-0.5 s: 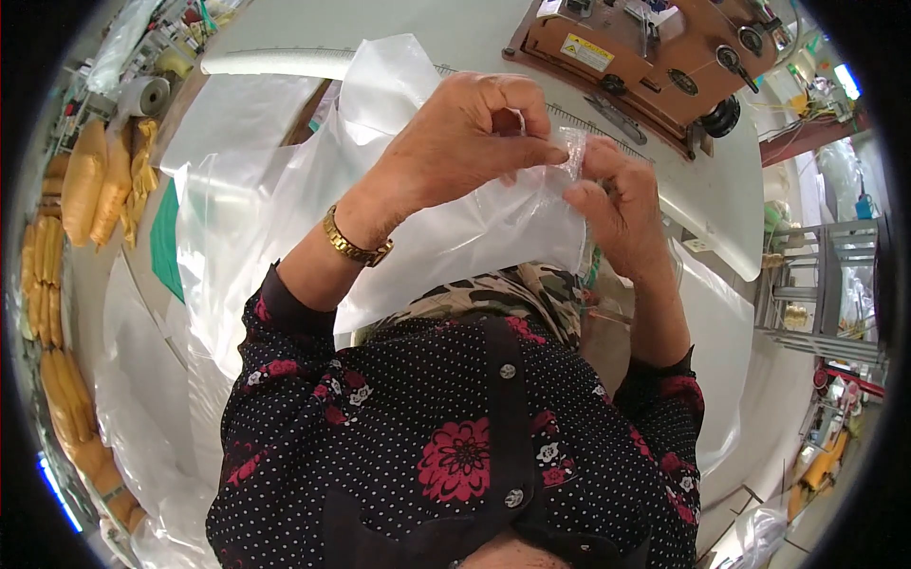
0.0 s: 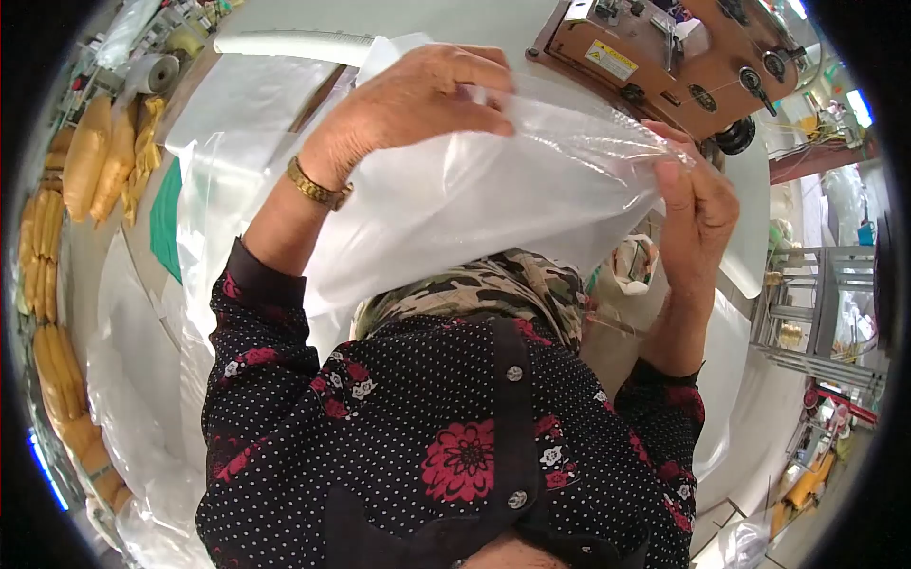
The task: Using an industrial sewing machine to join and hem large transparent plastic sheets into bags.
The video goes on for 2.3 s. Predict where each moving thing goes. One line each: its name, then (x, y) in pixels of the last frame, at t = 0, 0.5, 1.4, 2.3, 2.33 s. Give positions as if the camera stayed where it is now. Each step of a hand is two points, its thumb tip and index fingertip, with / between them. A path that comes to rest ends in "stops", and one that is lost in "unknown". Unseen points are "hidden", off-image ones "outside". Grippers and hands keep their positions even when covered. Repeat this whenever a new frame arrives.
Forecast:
large translucent plastic sheet: (455, 192) (462, 171) (415, 132) (393, 121) (399, 118)
left hand: (504, 130)/(508, 104) (474, 58)/(499, 10) outside outside outside
right hand: (647, 156)/(639, 152) (673, 127)/(650, 123) (485, 163)/(476, 132) (436, 224)/(429, 229) (440, 223)/(433, 232)

